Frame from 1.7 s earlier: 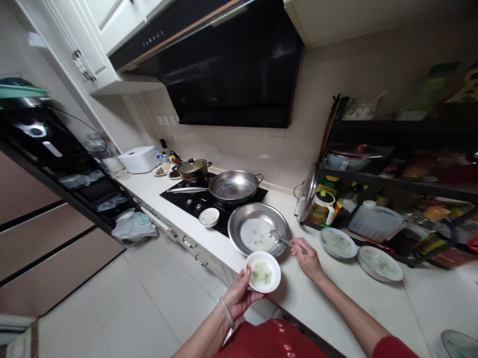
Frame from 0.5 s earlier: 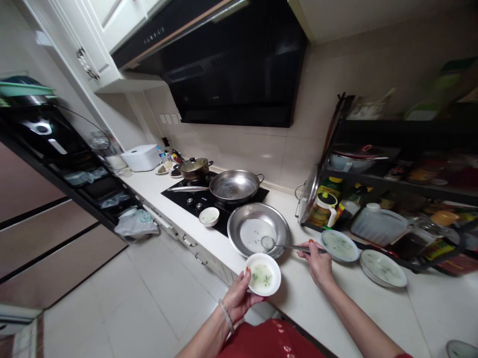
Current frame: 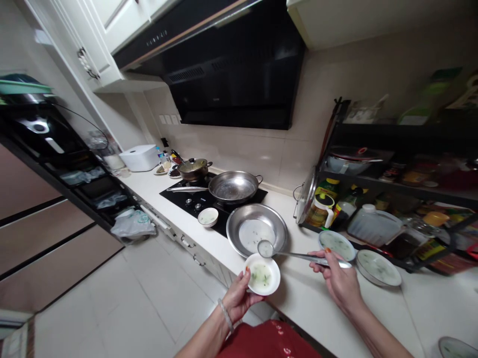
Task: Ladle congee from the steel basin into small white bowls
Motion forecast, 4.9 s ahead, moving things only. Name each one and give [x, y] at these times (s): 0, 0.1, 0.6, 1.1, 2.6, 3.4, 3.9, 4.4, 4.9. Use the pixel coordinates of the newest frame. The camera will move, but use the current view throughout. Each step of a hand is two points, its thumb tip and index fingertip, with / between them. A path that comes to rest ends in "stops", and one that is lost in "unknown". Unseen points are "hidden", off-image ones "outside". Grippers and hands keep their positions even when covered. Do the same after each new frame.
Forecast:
steel ladle: [297, 256] [299, 263] [295, 268] [284, 239] [287, 246] [305, 267] [305, 280] [291, 245] [281, 243]
right hand: [324, 249]/[317, 254] [326, 257]/[318, 263] [327, 279]/[315, 277] [291, 240]/[289, 242] [305, 236]/[301, 243] [331, 258]/[322, 264] [329, 284]/[317, 286] [308, 239]/[302, 244] [292, 238]/[289, 242]

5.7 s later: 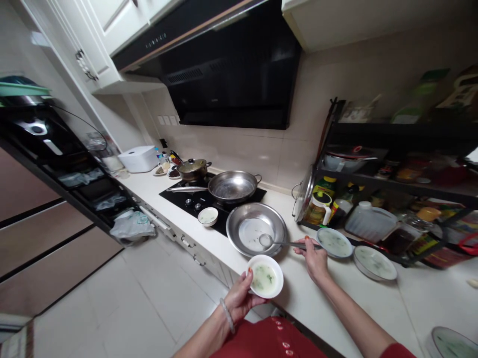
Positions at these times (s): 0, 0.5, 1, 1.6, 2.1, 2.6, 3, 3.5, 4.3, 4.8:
steel ladle: [287, 244] [293, 247] [293, 282] [289, 243] [282, 245] [286, 245] [288, 245] [297, 247] [302, 247] [283, 236]
right hand: [305, 235]/[300, 241] [316, 239]/[312, 245] [318, 288]/[306, 291] [302, 240]/[298, 244] [297, 235]/[293, 242] [304, 234]/[300, 241] [307, 234]/[302, 241] [321, 239]/[315, 244] [320, 243]/[311, 246] [290, 236]/[288, 239]

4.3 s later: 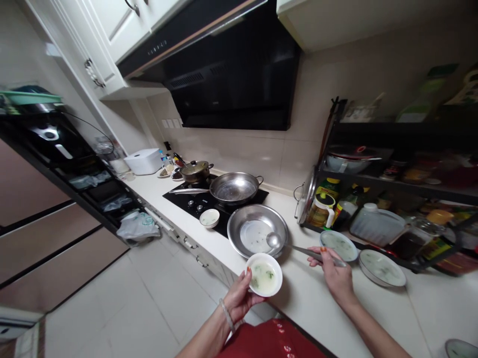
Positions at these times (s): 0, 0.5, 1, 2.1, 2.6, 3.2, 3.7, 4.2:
small white bowl: [264, 274] [261, 273] [261, 275] [266, 281] [283, 288] [299, 280] [306, 275] [308, 273]
steel ladle: [302, 251] [284, 239] [286, 245] [296, 250] [330, 285] [335, 296] [344, 295] [343, 293]
left hand: [252, 267]/[256, 268] [250, 266]/[253, 267] [250, 268]/[254, 269] [255, 272]/[258, 272] [272, 276]/[276, 278] [288, 270]/[288, 273] [297, 265]/[297, 268] [300, 264]/[301, 270]
right hand: [321, 247]/[313, 249] [291, 239]/[289, 242] [303, 237]/[299, 243] [320, 243]/[316, 249] [364, 284]/[355, 288] [358, 307]/[345, 304] [363, 310]/[349, 303] [363, 306]/[351, 301]

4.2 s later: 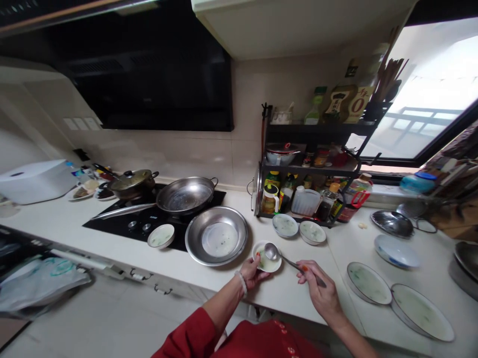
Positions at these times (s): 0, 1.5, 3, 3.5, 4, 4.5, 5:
steel ladle: [291, 264] [282, 253] [273, 248] [297, 252] [295, 264] [268, 248] [268, 249]
steel basin: [217, 236] [221, 237] [226, 239] [222, 238] [222, 239] [225, 241] [225, 243]
left hand: [260, 252]/[262, 256] [203, 252]/[208, 253] [211, 252]/[212, 251] [208, 251]/[209, 250] [208, 253]/[210, 252] [210, 255]/[212, 254] [209, 257]/[212, 257]
right hand: [304, 268]/[297, 267] [301, 251]/[294, 252] [292, 241]/[285, 245] [318, 247]/[311, 252] [309, 282]/[301, 280] [281, 256]/[273, 257] [287, 242]/[280, 247]

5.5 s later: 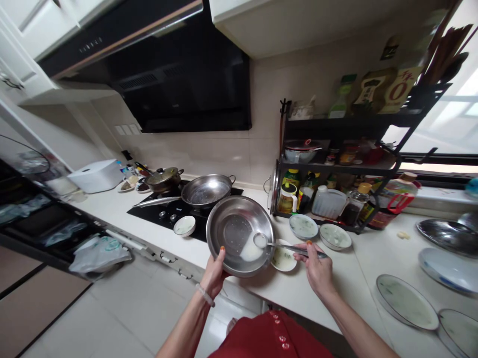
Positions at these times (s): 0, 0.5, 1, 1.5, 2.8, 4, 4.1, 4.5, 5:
steel ladle: [286, 247] [289, 246] [289, 245] [287, 246] [321, 260] [282, 251] [283, 250] [285, 247] [291, 246]
steel basin: [240, 236] [241, 234] [239, 230] [239, 231] [231, 242] [238, 245] stops
left hand: [225, 247]/[228, 247] [228, 245]/[229, 245] [228, 241]/[228, 240] [228, 241]/[229, 241] [224, 263]/[225, 260] [231, 264]/[231, 262] stops
right hand: [308, 242]/[300, 246] [310, 241]/[303, 245] [311, 242]/[304, 246] [310, 244]/[303, 249] [341, 257]/[331, 260] [295, 248]/[288, 252] [298, 242]/[290, 248] [303, 236]/[295, 242] [310, 236]/[303, 243]

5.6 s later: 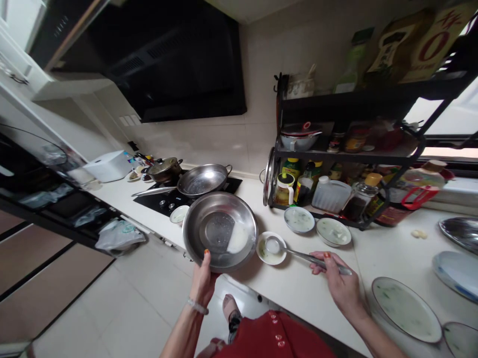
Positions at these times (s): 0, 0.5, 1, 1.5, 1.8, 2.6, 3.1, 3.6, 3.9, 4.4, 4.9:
steel ladle: [305, 257] [307, 257] [275, 244] [268, 246] [268, 247] [306, 253] [300, 259] [278, 247] [262, 249] [273, 248] [295, 248]
left hand: [211, 250]/[213, 248] [211, 253]/[213, 249] [215, 254]/[217, 252] [212, 257]/[215, 254] [210, 258]/[214, 256] [210, 256]/[211, 254] [211, 255]/[213, 251] [212, 256]/[214, 253] [212, 258]/[216, 257] [211, 258]/[214, 255] [209, 259]/[210, 254]
right hand: [325, 253]/[315, 255] [328, 263]/[317, 262] [291, 244]/[283, 247] [286, 237]/[280, 243] [289, 236]/[283, 242] [325, 248]/[316, 249] [315, 275]/[306, 273] [298, 247]/[289, 249] [275, 250]/[270, 252] [293, 238]/[287, 244] [318, 243]/[310, 246]

